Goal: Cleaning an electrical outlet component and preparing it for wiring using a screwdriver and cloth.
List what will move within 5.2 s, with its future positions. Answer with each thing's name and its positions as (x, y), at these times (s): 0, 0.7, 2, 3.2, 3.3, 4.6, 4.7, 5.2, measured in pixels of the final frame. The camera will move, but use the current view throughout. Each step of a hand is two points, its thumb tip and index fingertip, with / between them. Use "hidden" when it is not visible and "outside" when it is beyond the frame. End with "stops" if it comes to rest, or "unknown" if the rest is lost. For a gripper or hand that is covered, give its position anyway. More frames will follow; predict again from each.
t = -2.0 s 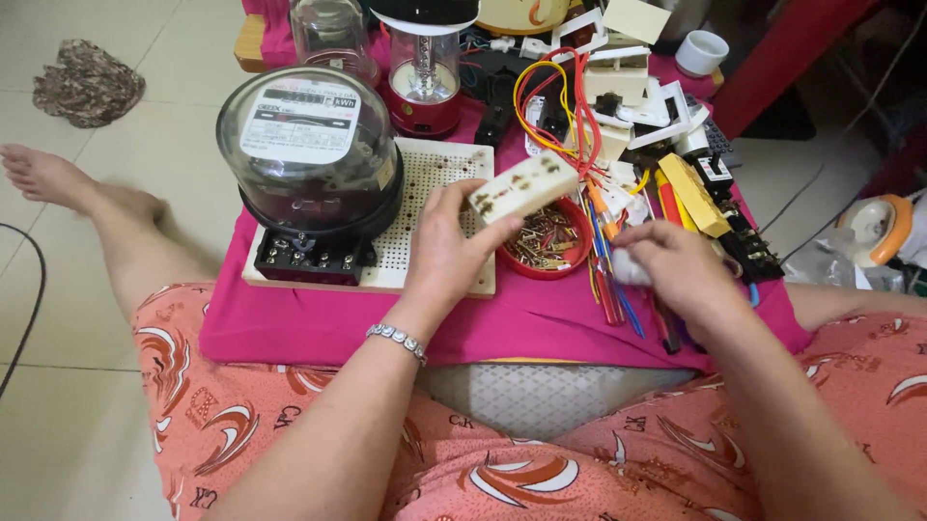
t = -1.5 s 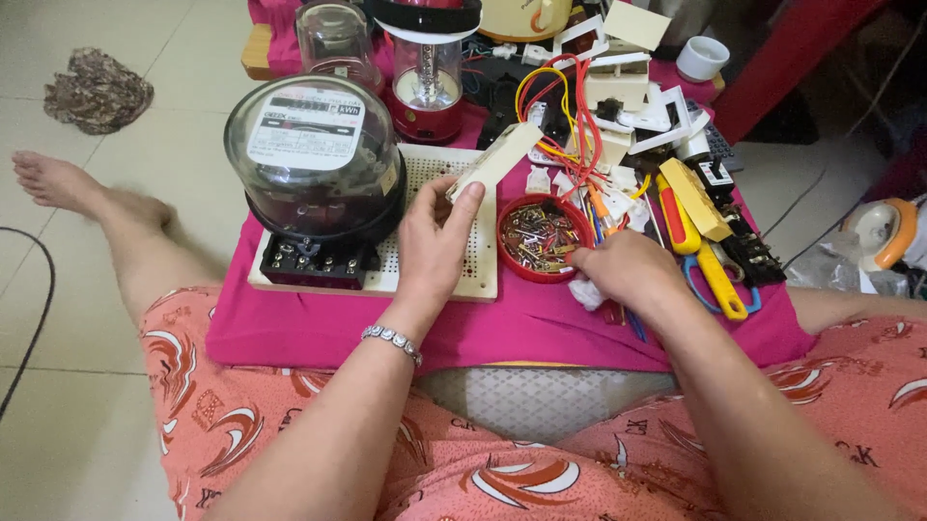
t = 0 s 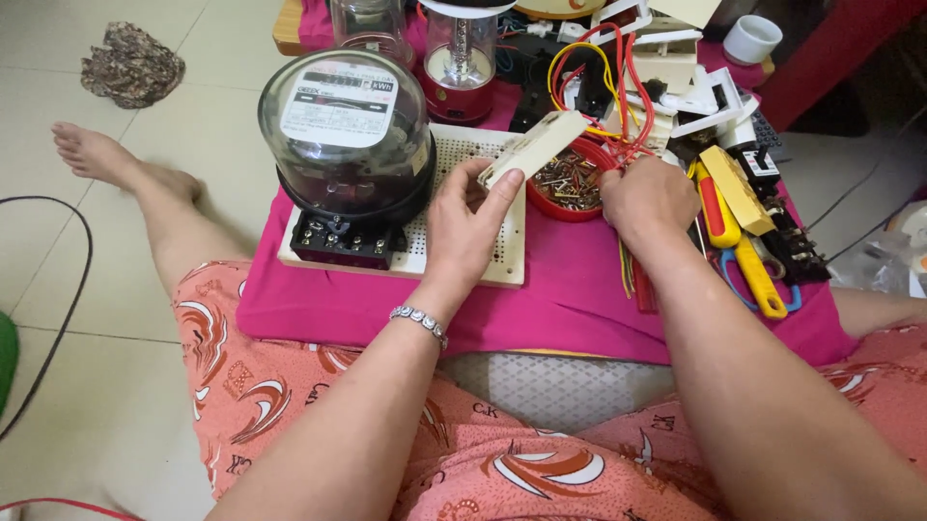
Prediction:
cream plastic electrical outlet block: (532, 151) (582, 240) (558, 228) (560, 235) (569, 233) stops
small white cleaning cloth: hidden (676, 222) (595, 207) (600, 214) (612, 208) (604, 235) stops
left hand: (523, 176)/(494, 168) (569, 243)/(551, 223) (536, 235)/(533, 230) (542, 230)/(545, 202) (567, 249)/(553, 204) (565, 270)/(555, 207) (562, 273)/(554, 211) (557, 266)/(547, 208)
right hand: (616, 177)/(635, 191) (697, 211)/(669, 208) (584, 212)/(585, 201) (604, 225)/(604, 202) (610, 224)/(610, 199) (607, 234)/(608, 224) (605, 236)/(606, 226) (604, 251)/(606, 224)

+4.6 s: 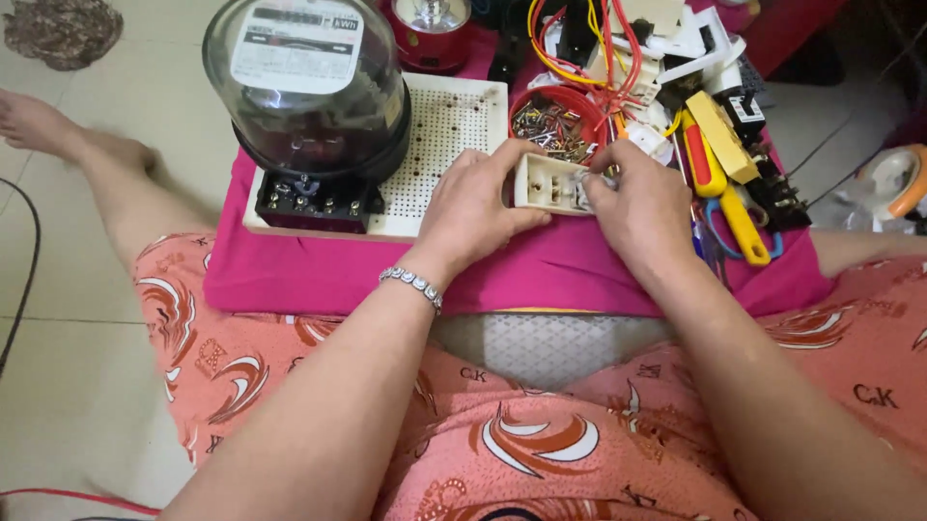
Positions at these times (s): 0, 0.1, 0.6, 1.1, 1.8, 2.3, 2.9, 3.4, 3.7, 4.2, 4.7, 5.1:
cream plastic electrical outlet block: (556, 187) (556, 190) (554, 183) (560, 195) (545, 194) (537, 191) (524, 193) (547, 196) stops
small white cleaning cloth: (589, 187) (589, 190) (592, 186) (591, 212) (568, 203) (566, 201) (537, 210) (574, 210) (586, 212) (571, 194) (592, 185) (578, 195)
right hand: (593, 186)/(593, 175) (590, 188)/(591, 177) (589, 203)/(591, 175) (589, 222)/(593, 220) (559, 216)/(550, 203) (560, 215)/(548, 208) (536, 216)/(523, 203) (572, 219)/(562, 207) (591, 217)/(582, 207) (570, 205)/(562, 193) (591, 195)/(588, 180) (575, 202)/(572, 189)

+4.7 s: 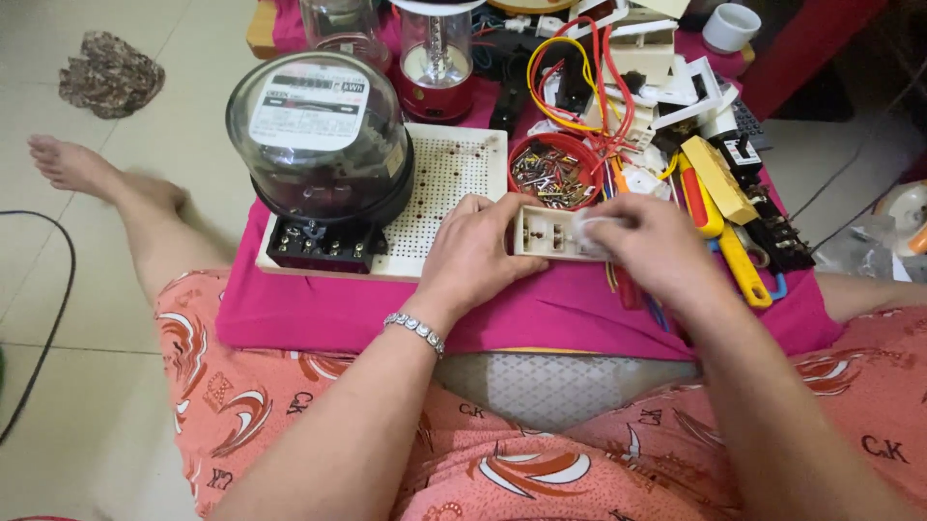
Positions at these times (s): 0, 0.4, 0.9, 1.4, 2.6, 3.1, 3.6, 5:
small white cleaning cloth: (589, 229) (577, 238) (582, 239) (613, 227) (570, 246) (589, 237) (585, 260) (604, 255)
right hand: (589, 239)/(586, 224) (574, 245)/(572, 232) (585, 243)/(572, 228) (622, 223)/(618, 223) (567, 247)/(568, 230) (576, 249)/(582, 236) (583, 254)/(585, 246) (608, 253)/(609, 243)

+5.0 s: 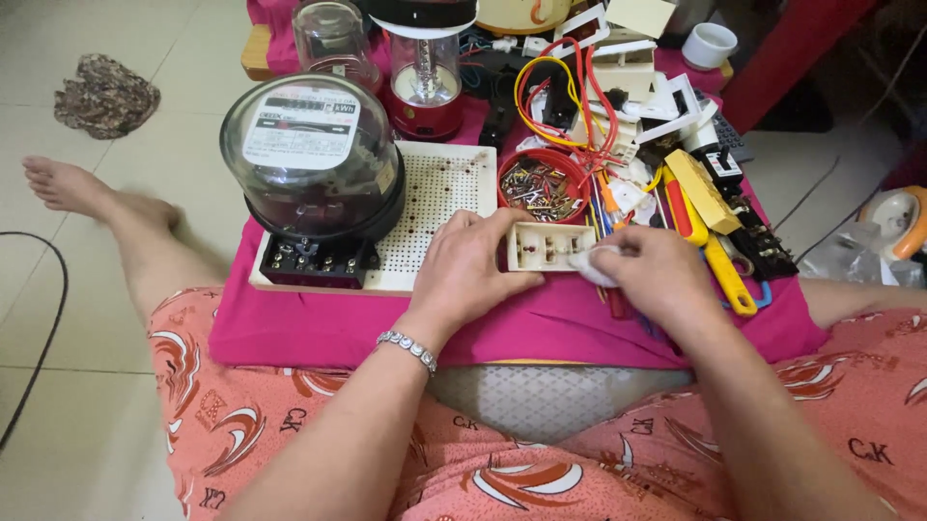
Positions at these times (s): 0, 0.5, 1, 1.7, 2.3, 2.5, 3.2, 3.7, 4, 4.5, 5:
cream plastic electrical outlet block: (550, 247) (552, 236) (546, 222) (540, 244) (540, 235) (529, 234) (513, 236) (510, 236) (523, 241) (565, 217) (535, 228)
small white cleaning cloth: (595, 265) (583, 209) (571, 223) (554, 204) (561, 186) (588, 195) (542, 236) (533, 235) (575, 267) (631, 207) (559, 228)
left hand: (531, 283)/(523, 226) (558, 259)/(535, 204) (560, 253)/(551, 192) (562, 261)/(535, 198) (553, 260)/(531, 199) (542, 261)/(524, 202) (508, 234)/(510, 213) (497, 237)/(500, 220) (488, 243)/(506, 209) (579, 225)/(581, 199) (549, 232)/(556, 222)
right hand: (599, 263)/(601, 253) (589, 205)/(591, 191) (564, 231)/(563, 211) (546, 194)/(548, 182) (559, 176)/(561, 170) (588, 176)/(585, 174) (534, 228)/(533, 212) (528, 220)/(524, 211) (571, 253)/(569, 248) (645, 194)/(643, 183) (545, 232)/(541, 213)

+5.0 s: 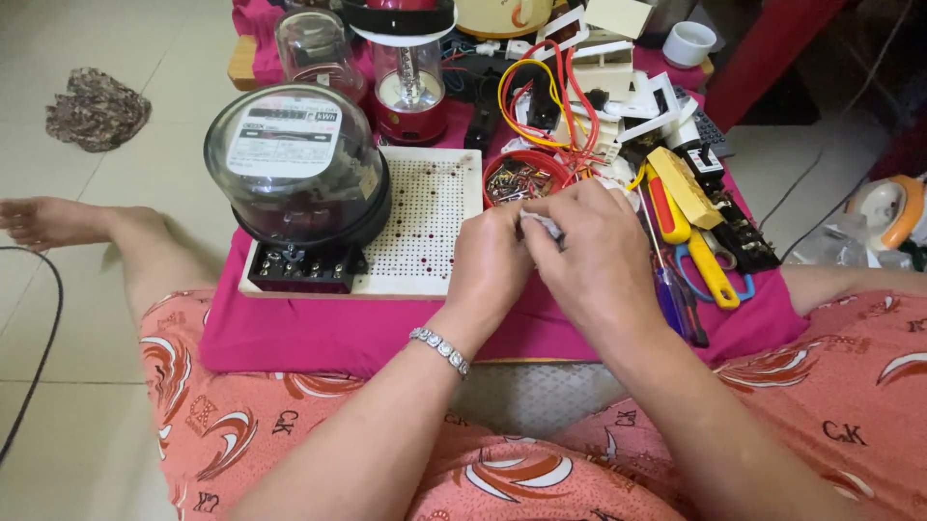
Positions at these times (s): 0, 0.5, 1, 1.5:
small white cleaning cloth: (543, 224) (543, 226) (570, 220) (536, 245)
left hand: (534, 229)/(542, 219) (535, 230)/(540, 223) (524, 235)/(528, 211) (504, 240)/(510, 215)
right hand: (529, 229)/(525, 210) (530, 228)/(525, 212) (565, 205)/(560, 181) (549, 230)/(545, 222)

